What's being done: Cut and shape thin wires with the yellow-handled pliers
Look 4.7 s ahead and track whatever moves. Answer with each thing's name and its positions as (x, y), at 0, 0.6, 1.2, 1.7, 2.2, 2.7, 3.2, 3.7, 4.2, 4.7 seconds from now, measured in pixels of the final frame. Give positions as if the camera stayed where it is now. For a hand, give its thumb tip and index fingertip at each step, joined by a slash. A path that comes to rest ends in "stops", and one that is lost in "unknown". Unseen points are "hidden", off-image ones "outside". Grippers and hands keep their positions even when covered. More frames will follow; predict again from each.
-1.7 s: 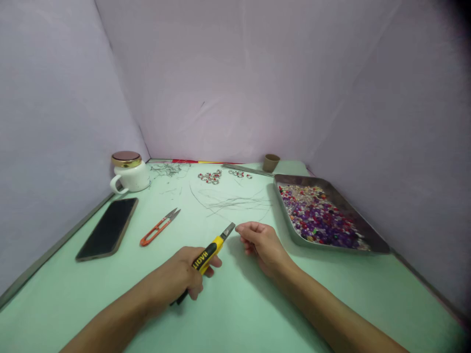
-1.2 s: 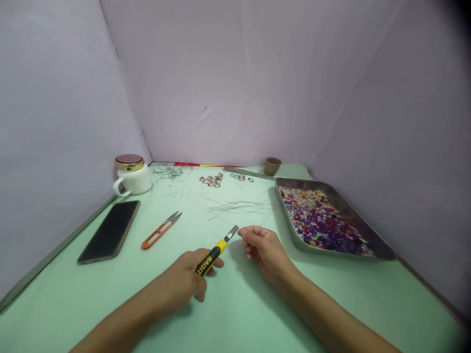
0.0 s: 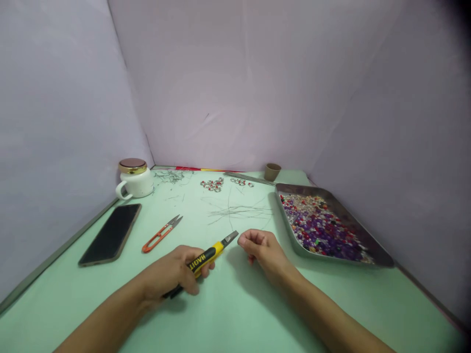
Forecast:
yellow-and-black handled pliers: (204, 259) (205, 267) (175, 231) (203, 264) (176, 234) (180, 245) (203, 264) (172, 235) (181, 245) (201, 266)
thin wire strand: (238, 237) (237, 240) (242, 241) (236, 245) (237, 244) (239, 243) (236, 246) stops
left hand: (196, 293)/(205, 277) (187, 303)/(210, 286) (166, 262)/(185, 240) (185, 298)/(212, 277) (173, 262)/(185, 244) (170, 276)/(189, 253) (184, 293)/(201, 278) (166, 260)/(180, 237) (171, 278)/(187, 255) (182, 302)/(203, 281)
right hand: (238, 238)/(242, 246) (236, 238)/(240, 252) (241, 237)/(247, 252) (236, 245)/(244, 256) (239, 244)/(249, 257) (241, 244)/(249, 258) (239, 248)/(245, 260) (241, 248)/(249, 263) (242, 246)/(246, 260) (240, 250)/(243, 263)

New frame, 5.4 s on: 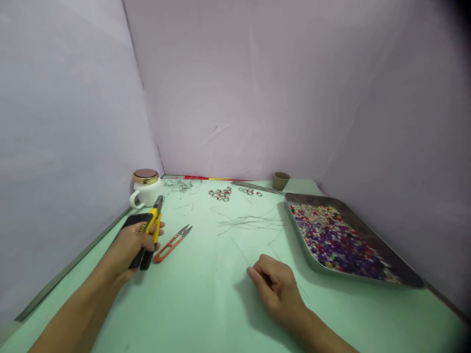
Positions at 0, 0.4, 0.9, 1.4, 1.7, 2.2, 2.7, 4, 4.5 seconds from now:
yellow-and-black handled pliers: (149, 228) (199, 256) (200, 258) (194, 267) (194, 267) (194, 267) (199, 263) (223, 291) (212, 280)
thin wire strand: (247, 266) (253, 255) (253, 254) (242, 275) (233, 288) (246, 267) (286, 257) (262, 266) (263, 252)
left hand: (158, 245)/(156, 233) (193, 280)/(200, 271) (207, 273)/(203, 270) (216, 265)/(216, 271) (230, 293)/(230, 306) (206, 263)/(203, 272) (192, 286)/(198, 280) (218, 325)/(233, 307) (200, 309)/(218, 297)
right hand: (252, 270)/(261, 287) (254, 257)/(259, 273) (252, 254)/(248, 262) (244, 267)/(245, 269) (238, 273)/(243, 280) (254, 258)/(258, 267) (263, 247)/(269, 249) (257, 256)/(262, 264) (260, 244)/(248, 258)

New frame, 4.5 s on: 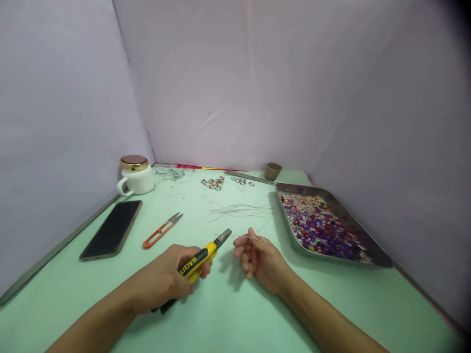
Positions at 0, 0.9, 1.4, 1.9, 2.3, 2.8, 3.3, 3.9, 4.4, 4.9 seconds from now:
yellow-and-black handled pliers: (198, 263) (193, 258) (194, 258) (171, 232) (192, 255) (194, 257) (189, 253) (196, 257) (190, 245) (189, 241)
thin wire strand: (249, 237) (242, 258) (243, 255) (256, 264) (256, 266) (256, 267) (258, 266) (256, 269) (257, 265) (251, 262)
left hand: (185, 290)/(204, 278) (187, 286)/(203, 271) (187, 284)/(204, 270) (170, 254)/(179, 237) (196, 282)/(204, 264) (193, 285)/(204, 269) (183, 279)/(193, 261) (191, 288)/(202, 273) (190, 256)/(188, 256) (194, 253)/(191, 245)
right hand: (247, 230)/(235, 243) (233, 255)/(229, 269) (239, 243)/(239, 257) (241, 243)/(244, 258) (240, 241)/(243, 256) (237, 243)/(240, 258) (241, 241)/(242, 255) (237, 244)/(240, 258) (240, 237)/(239, 252) (235, 237)/(231, 254)

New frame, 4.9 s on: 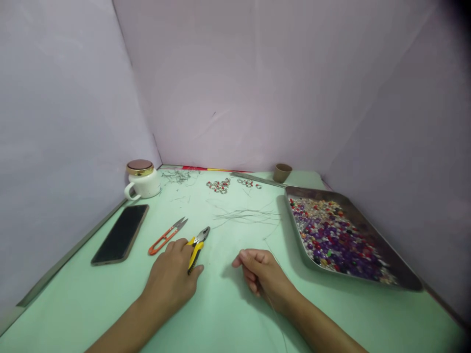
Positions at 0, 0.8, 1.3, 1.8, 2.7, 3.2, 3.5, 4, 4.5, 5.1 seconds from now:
yellow-and-black handled pliers: (193, 249) (181, 263) stops
thin wire strand: (256, 278) (250, 287) (239, 286) (231, 267) (224, 238) (236, 237) (236, 232) (235, 235) (229, 238) (218, 240)
left hand: (198, 263)/(195, 253) (213, 276)/(222, 275) (221, 279)/(228, 281) (205, 252)/(213, 255) (230, 214)/(226, 213) (228, 228)/(227, 229) (225, 230)/(225, 231) (223, 231)/(224, 235) (219, 223)/(216, 233) (204, 218)/(200, 227)
right hand: (240, 251)/(235, 267) (235, 270)/(231, 243) (230, 281)/(225, 247) (238, 270)/(238, 273) (247, 235)/(242, 239) (248, 243)/(245, 249) (242, 244)/(236, 251) (242, 244)/(236, 251) (241, 249)/(234, 253) (237, 245)/(220, 257)

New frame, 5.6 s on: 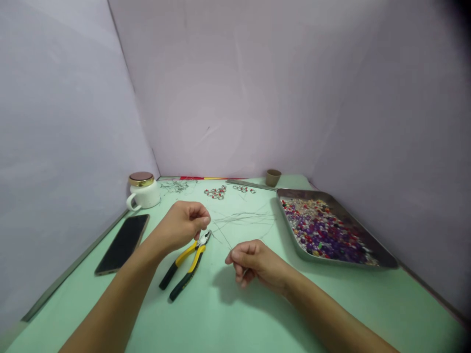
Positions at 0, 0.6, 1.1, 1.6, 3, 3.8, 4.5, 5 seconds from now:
thin wire strand: (222, 236) (223, 237) (210, 231) (224, 238) (227, 240) (227, 256) (233, 254) (253, 267)
left hand: (208, 222)/(207, 227) (213, 218)/(208, 225) (203, 210)/(195, 215) (218, 221)/(214, 226) (217, 221)/(214, 225) (217, 226)/(214, 229) (228, 239)/(226, 243) (238, 249)/(240, 254)
right hand: (231, 253)/(228, 264) (229, 253)/(235, 261) (244, 244)/(239, 245) (236, 246)/(224, 264) (232, 257)/(235, 264) (234, 254)/(222, 268) (239, 252)/(225, 257) (242, 249)/(236, 261)

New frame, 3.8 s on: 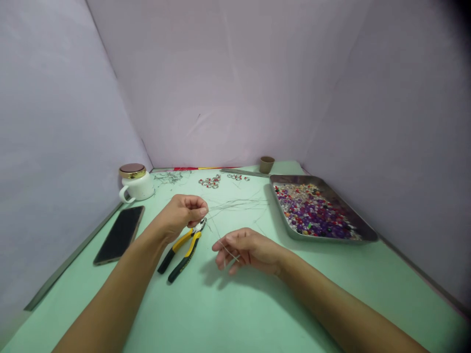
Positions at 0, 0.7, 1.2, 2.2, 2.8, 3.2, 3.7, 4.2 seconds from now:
thin wire strand: (219, 238) (225, 236) (243, 246) (229, 227) (233, 232) (225, 234) (231, 224) (226, 223)
left hand: (209, 211)/(206, 215) (220, 223)/(218, 227) (230, 231)/(232, 236) (224, 216)/(223, 227) (228, 231)/(233, 240) (223, 230)/(224, 238) (232, 230)/(235, 224) (228, 230)/(232, 224)
right hand: (226, 236)/(216, 250) (230, 234)/(217, 240) (234, 231)/(229, 242) (234, 226)/(234, 234) (235, 236)/(237, 243) (230, 238)/(230, 247) (231, 222)/(230, 220) (227, 225)/(228, 224)

